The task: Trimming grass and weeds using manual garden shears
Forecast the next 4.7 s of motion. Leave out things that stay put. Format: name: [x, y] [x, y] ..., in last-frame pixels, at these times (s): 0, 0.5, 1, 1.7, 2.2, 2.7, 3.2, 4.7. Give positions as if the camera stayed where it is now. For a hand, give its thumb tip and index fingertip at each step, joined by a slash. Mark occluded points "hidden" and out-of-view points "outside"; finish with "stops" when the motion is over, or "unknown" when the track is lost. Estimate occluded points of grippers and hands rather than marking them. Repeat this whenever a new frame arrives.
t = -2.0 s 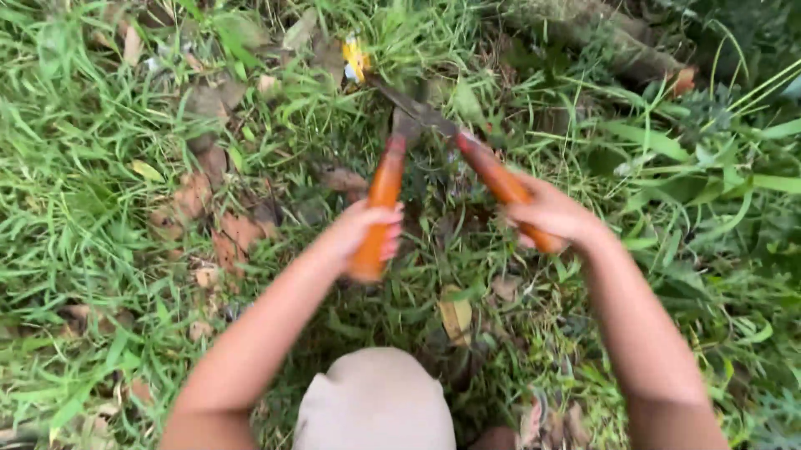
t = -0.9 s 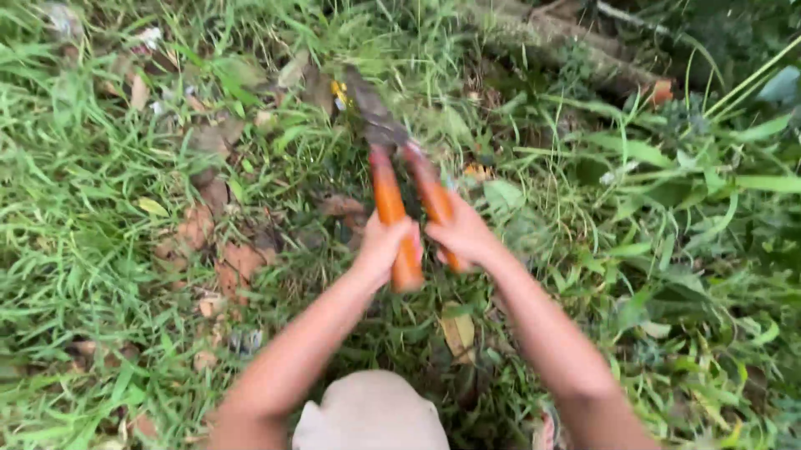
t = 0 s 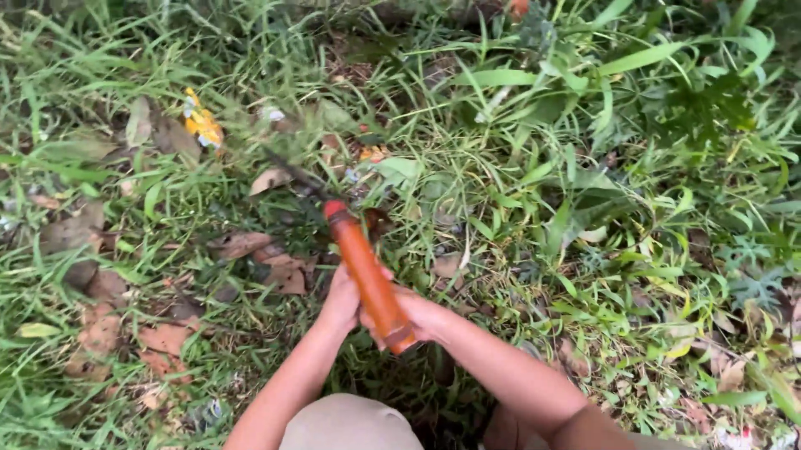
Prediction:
garden shears with orange wooden handles: [333, 207] [328, 225] [365, 237] [437, 235] [391, 220] [396, 252] outside hidden
left hand: [367, 249]/[374, 246] [385, 275]/[370, 281] [430, 310]/[424, 303] [493, 338]/[481, 326] [452, 311]/[428, 295] [475, 353]/[432, 342] outside unknown
right hand: [371, 292]/[359, 293] [383, 291]/[379, 289] [469, 333]/[459, 325] [561, 382]/[552, 364] [500, 339]/[479, 318] [553, 390]/[512, 369] outside unknown

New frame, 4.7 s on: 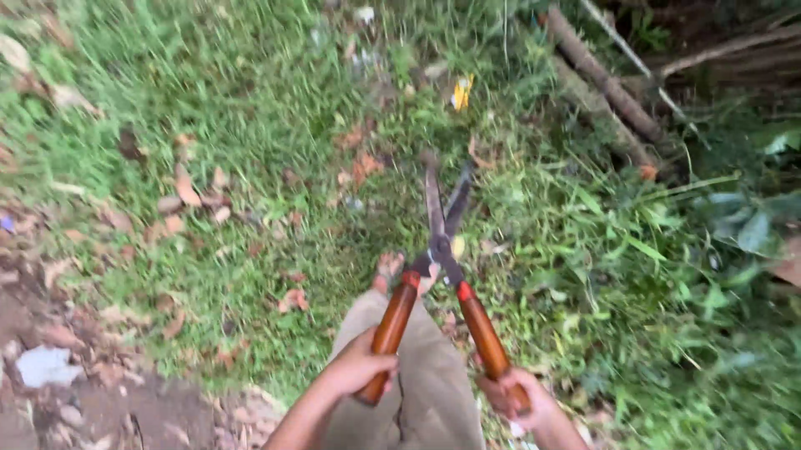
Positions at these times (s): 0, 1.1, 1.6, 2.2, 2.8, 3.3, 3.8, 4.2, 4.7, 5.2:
garden shears with orange wooden handles: [439, 251] [247, 93] [217, 89] [235, 20] outside outside outside outside outside outside
left hand: [397, 366]/[395, 342] [153, 190]/[176, 170] [138, 179]/[139, 169] [159, 105]/[167, 100] [266, 37]/[268, 39] [326, 8]/[318, 11] outside outside outside outside
right hand: [500, 384]/[477, 364] [267, 220]/[288, 208] [235, 206]/[258, 197] [268, 120]/[289, 119] [349, 59]/[356, 58] [315, 12]/[330, 21] outside/[352, 1] outside outside/[333, 2] outside/[333, 12]

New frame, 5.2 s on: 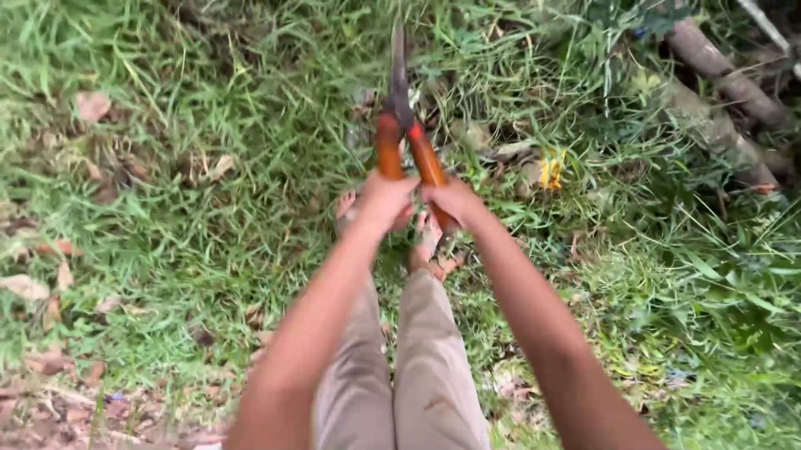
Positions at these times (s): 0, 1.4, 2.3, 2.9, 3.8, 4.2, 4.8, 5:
garden shears with orange wooden handles: [398, 104] [430, 123] [452, 162] [487, 176] [497, 186] [440, 128] [482, 190] [464, 213]
left hand: [421, 180]/[403, 179] [394, 192]/[386, 197] [442, 235]/[410, 213] [429, 233]/[406, 222] [442, 251]/[425, 243] [452, 204]/[425, 203] [470, 309]/[444, 283] [454, 329]/[433, 296]
right hand: [416, 200]/[427, 192] [479, 232]/[473, 212] [488, 259]/[488, 240] [512, 291]/[510, 269] [520, 301]/[516, 280] [441, 225]/[438, 214] [452, 301]/[447, 283] [453, 319]/[452, 302]

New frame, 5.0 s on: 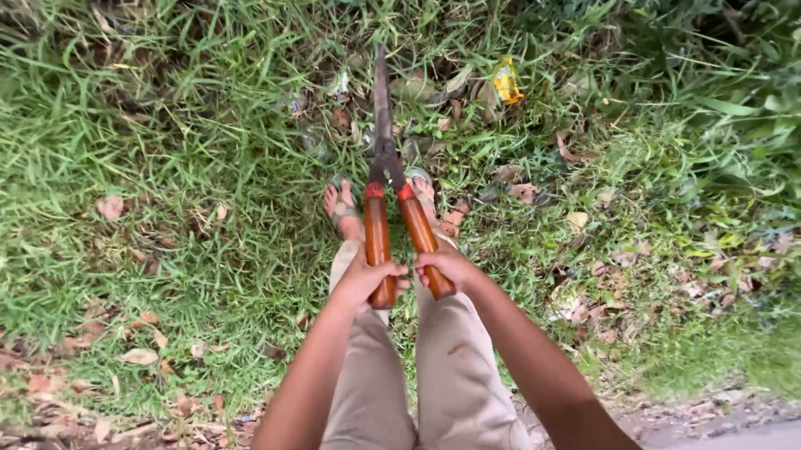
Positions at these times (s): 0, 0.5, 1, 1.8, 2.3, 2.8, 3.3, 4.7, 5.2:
garden shears with orange wooden handles: [386, 162] [438, 176] [496, 115] [514, 106] [495, 83] [511, 123] [485, 108] [270, 127] [310, 160]
left hand: [406, 267]/[388, 246] [373, 237]/[365, 242] [494, 193]/[488, 189] [480, 169]/[463, 175] [495, 145]/[486, 154] [459, 162]/[446, 173] [455, 163]/[445, 178] [307, 174]/[320, 187] [293, 264]/[295, 257]
right hand: [414, 260]/[416, 245] [488, 267]/[477, 239] [509, 194]/[507, 207] [533, 214]/[525, 204] [507, 162]/[501, 158] [557, 217]/[544, 204] [515, 201]/[515, 209] [343, 181]/[341, 162] [424, 193]/[409, 168]

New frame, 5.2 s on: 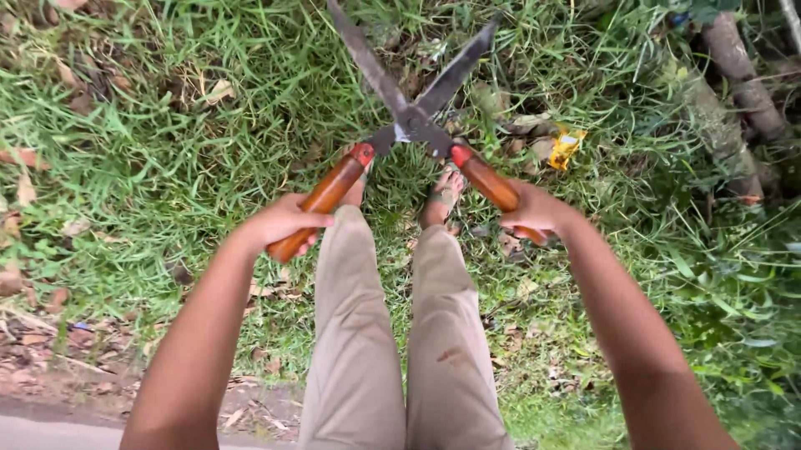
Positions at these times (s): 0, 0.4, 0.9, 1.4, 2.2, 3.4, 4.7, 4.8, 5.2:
garden shears with orange wooden handles: [411, 122] [370, 82] [391, 180] [330, 132] [276, 123] [370, 112] [373, 87] [352, 52] [380, 88]
left hand: [333, 223]/[327, 212] [397, 173]/[393, 178] [339, 283]/[339, 273] [368, 212]/[361, 215] [327, 212]/[329, 218] [390, 195]/[387, 198] [347, 169]/[343, 167] [363, 133]/[361, 139] [339, 187]/[336, 175]
right hand: [505, 225]/[493, 188] [419, 170]/[421, 149] [490, 262]/[476, 224] [376, 222]/[384, 200] [354, 214]/[351, 187] [409, 179]/[421, 161] [440, 148]/[444, 126] [398, 118]/[403, 101] [448, 156]/[456, 132]

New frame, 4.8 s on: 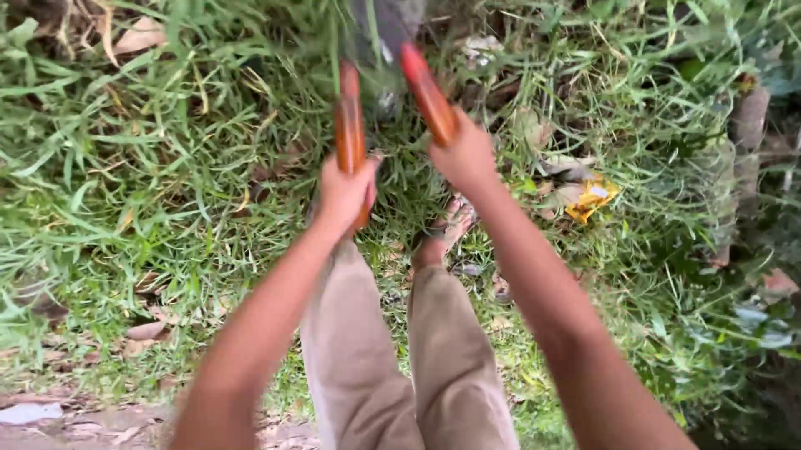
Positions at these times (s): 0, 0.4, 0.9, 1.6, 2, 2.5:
garden shears with orange wooden handles: [379, 35] [414, 102] [375, 4] outside [484, 83] [493, 77]
left hand: [376, 164]/[373, 174] [336, 251]/[329, 227] [383, 119]/[364, 123] [440, 124]/[418, 118] [446, 212]/[435, 199] [443, 174]/[434, 139]
right hand: [425, 145]/[434, 120] [486, 212]/[499, 181] [425, 107]/[439, 68] [453, 118]/[459, 115] [461, 208]/[470, 201] [503, 183]/[503, 174]

